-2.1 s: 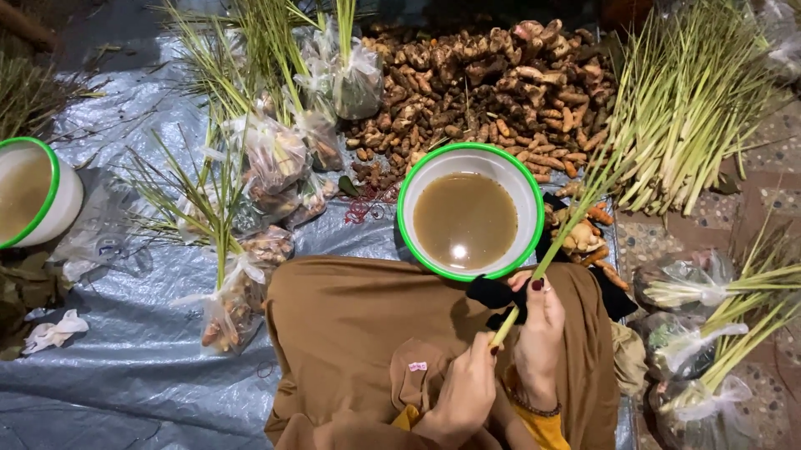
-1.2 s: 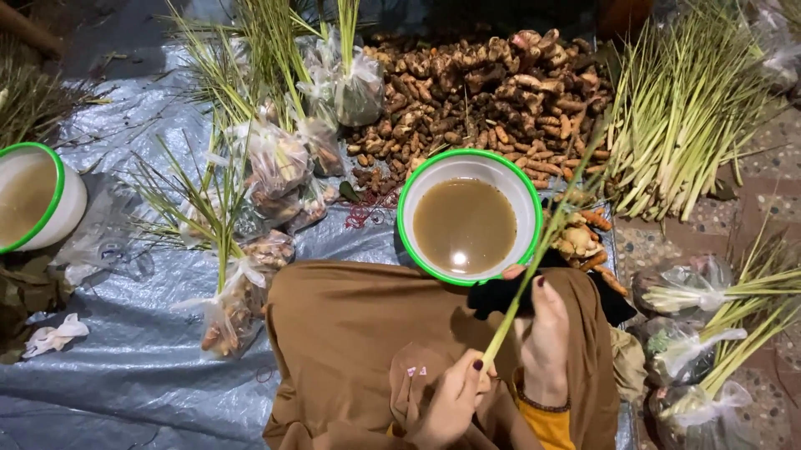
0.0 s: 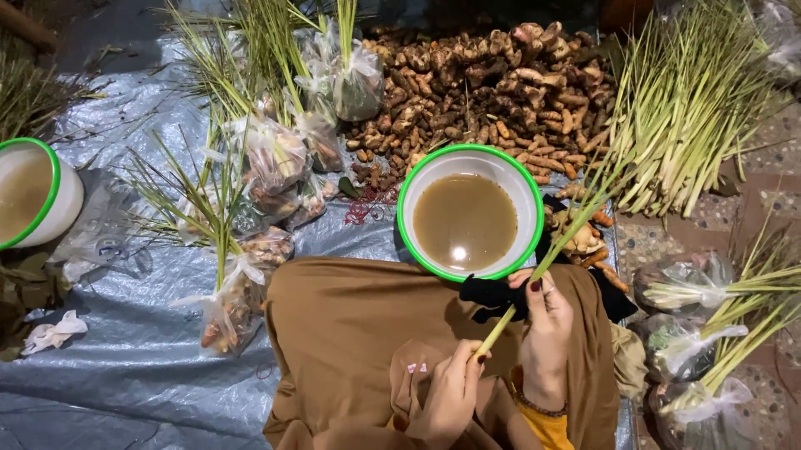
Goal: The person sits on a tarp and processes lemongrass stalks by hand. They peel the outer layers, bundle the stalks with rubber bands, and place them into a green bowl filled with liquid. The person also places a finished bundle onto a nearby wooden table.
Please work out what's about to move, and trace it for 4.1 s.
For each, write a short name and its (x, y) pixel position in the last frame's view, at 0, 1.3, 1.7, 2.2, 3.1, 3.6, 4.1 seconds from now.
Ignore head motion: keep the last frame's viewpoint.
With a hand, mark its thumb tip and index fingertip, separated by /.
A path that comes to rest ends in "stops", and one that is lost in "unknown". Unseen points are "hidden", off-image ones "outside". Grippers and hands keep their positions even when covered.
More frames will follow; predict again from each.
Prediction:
lemongrass stalk: (541, 270) (555, 282) (551, 285) (545, 291) (500, 310) (364, 303) (298, 242)
black wiping cloth: (493, 297) (516, 295) (518, 294) (519, 290) (515, 290) (473, 299) (520, 285)
left hand: (475, 363)/(485, 354) (479, 375)/(490, 388) (471, 375)/(482, 388) (461, 378)/(473, 394) (465, 348)/(464, 309) (370, 304)/(396, 289) (337, 283)/(355, 274)
right hand: (530, 285)/(512, 291) (561, 280)/(547, 281) (561, 277)/(546, 280) (565, 273)/(550, 276) (559, 282)/(543, 271) (501, 278)/(479, 278) (557, 269)/(534, 262)

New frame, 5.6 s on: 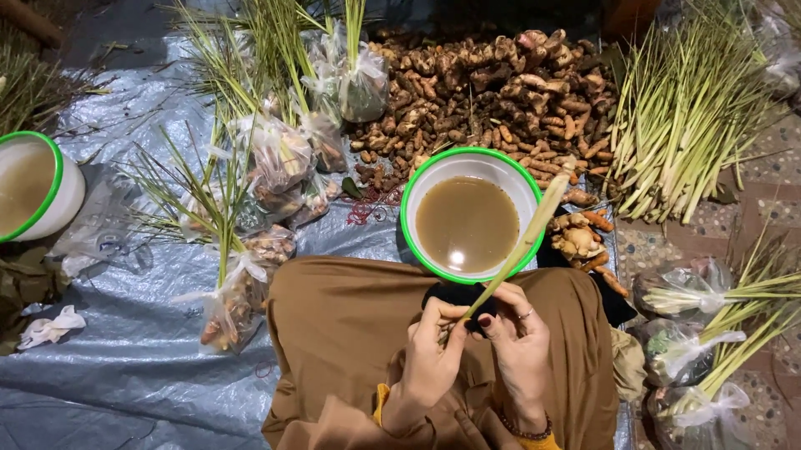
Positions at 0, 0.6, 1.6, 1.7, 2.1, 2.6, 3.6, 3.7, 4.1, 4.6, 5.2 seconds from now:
lemongrass stalk: (482, 300) (499, 310) (456, 341) (456, 340) (449, 340) (444, 337) (447, 310) (450, 310) (466, 319) (470, 328) (473, 338)
black wiping cloth: (461, 301) (476, 309) (470, 315) (473, 314) (478, 311) (476, 310) (441, 294) (434, 291) (453, 308) (473, 306) (504, 300)
left hand: (469, 326)/(466, 315) (479, 339)/(482, 330) (433, 360)/(438, 351) (431, 361)/(437, 352) (428, 357)/(433, 349) (426, 348)/(440, 333) (442, 327)/(450, 315) (444, 329)/(452, 315) (458, 334)/(461, 325) (464, 340)/(466, 329) (471, 347)/(473, 333)
right hand: (482, 319)/(488, 293) (503, 312)/(502, 299) (494, 327)/(573, 250) (496, 326)/(571, 252) (505, 317)/(572, 258) (506, 309)/(567, 251) (449, 316)/(446, 283) (450, 316)/(454, 278) (471, 314)/(461, 301) (500, 308)/(489, 300) (538, 299)/(527, 286)

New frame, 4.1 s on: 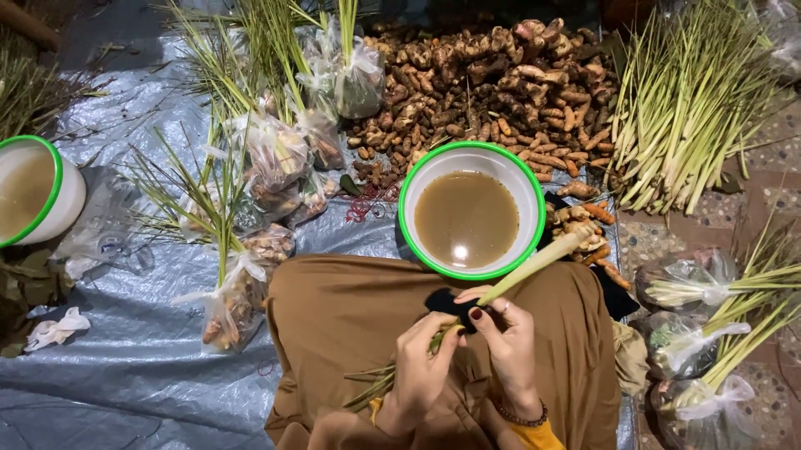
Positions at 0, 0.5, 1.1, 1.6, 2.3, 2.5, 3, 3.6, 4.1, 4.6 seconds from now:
lemongrass stalk: (466, 319) (470, 328) (473, 337) (460, 321) (462, 326) (463, 328) (466, 334) (464, 332) (452, 346) (459, 337)
black wiping cloth: (453, 307) (472, 306) (504, 299) (461, 299) (461, 302) (473, 300) (494, 296) (494, 297) (549, 288) (516, 282)
left hand: (458, 334)/(460, 325) (464, 340)/(465, 329) (471, 347)/(473, 333) (454, 334)/(453, 323) (457, 338)/(458, 326) (457, 340)/(458, 329) (460, 345)/(461, 334) (456, 344)/(458, 334) (449, 353)/(453, 344) (450, 343)/(462, 344)
right hand: (471, 314)/(461, 301) (500, 308)/(489, 299) (538, 298)/(527, 285) (472, 314)/(466, 293) (487, 306)/(481, 292) (500, 303)/(494, 290) (528, 294)/(518, 284) (527, 296)/(520, 281) (587, 288)/(578, 275) (529, 294)/(534, 265)

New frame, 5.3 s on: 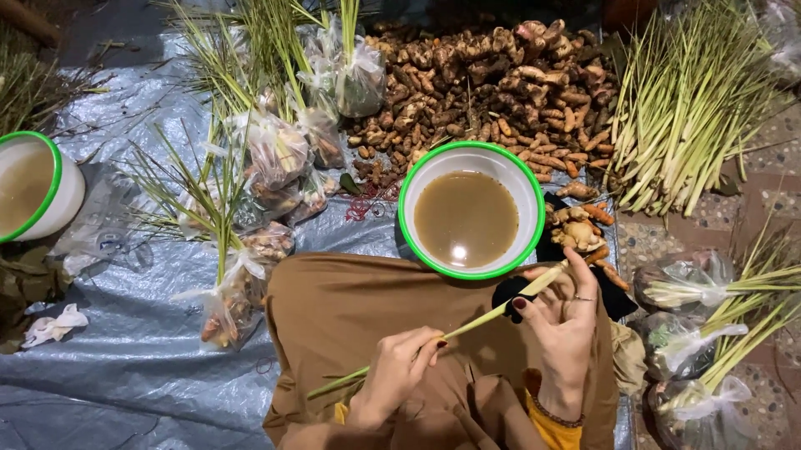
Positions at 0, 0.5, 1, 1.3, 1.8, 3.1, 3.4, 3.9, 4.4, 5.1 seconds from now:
lemongrass stalk: (446, 336) (443, 342) (438, 338) (434, 337) (438, 338) (442, 343) (442, 344) (441, 340) (442, 341) (426, 332)
black wiping cloth: (513, 297) (516, 316) (512, 302) (526, 326) (522, 329) (519, 313) (525, 324) (519, 319) (526, 311) (529, 293)
left hand: (434, 344)/(443, 342) (443, 346)/(447, 340) (436, 343)/(440, 336) (432, 339)/(436, 334) (430, 345)/(439, 344) (432, 349)/(445, 346) (435, 349)/(445, 348) (431, 346)/(443, 343) (432, 346)/(444, 343) (433, 332)/(433, 328)
right hand: (519, 305)/(569, 248) (553, 295)/(583, 266) (549, 293)/(568, 265) (542, 293)/(560, 262) (549, 292)/(558, 271) (541, 292)/(550, 272) (562, 289)/(556, 284) (541, 296)/(551, 283) (541, 294)/(551, 280) (565, 273)/(562, 257)

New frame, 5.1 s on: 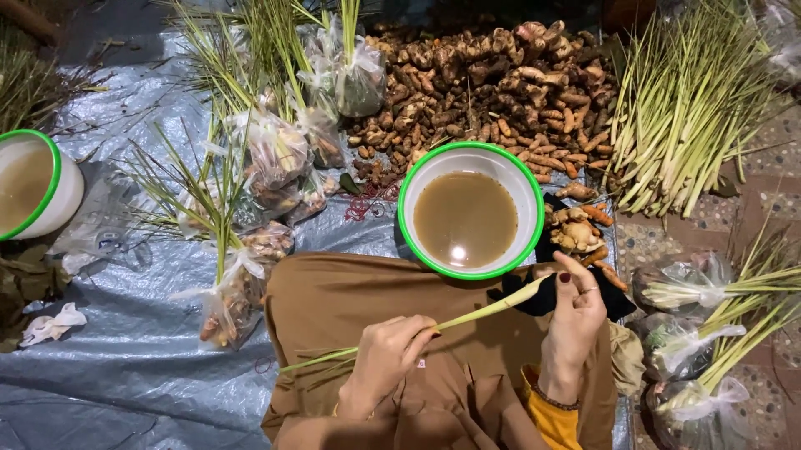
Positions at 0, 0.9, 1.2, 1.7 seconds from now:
lemongrass stalk: (425, 331) (410, 293) (450, 234) (481, 187)
black wiping cloth: (528, 292) (530, 318) (535, 286) (541, 263)
left hand: (432, 331)/(432, 327) (442, 294)/(441, 282) (421, 282)/(424, 269) (445, 325)/(453, 319)
right hand: (564, 272)/(561, 256) (559, 269)/(548, 270) (578, 225)/(569, 226) (569, 201)/(562, 203)

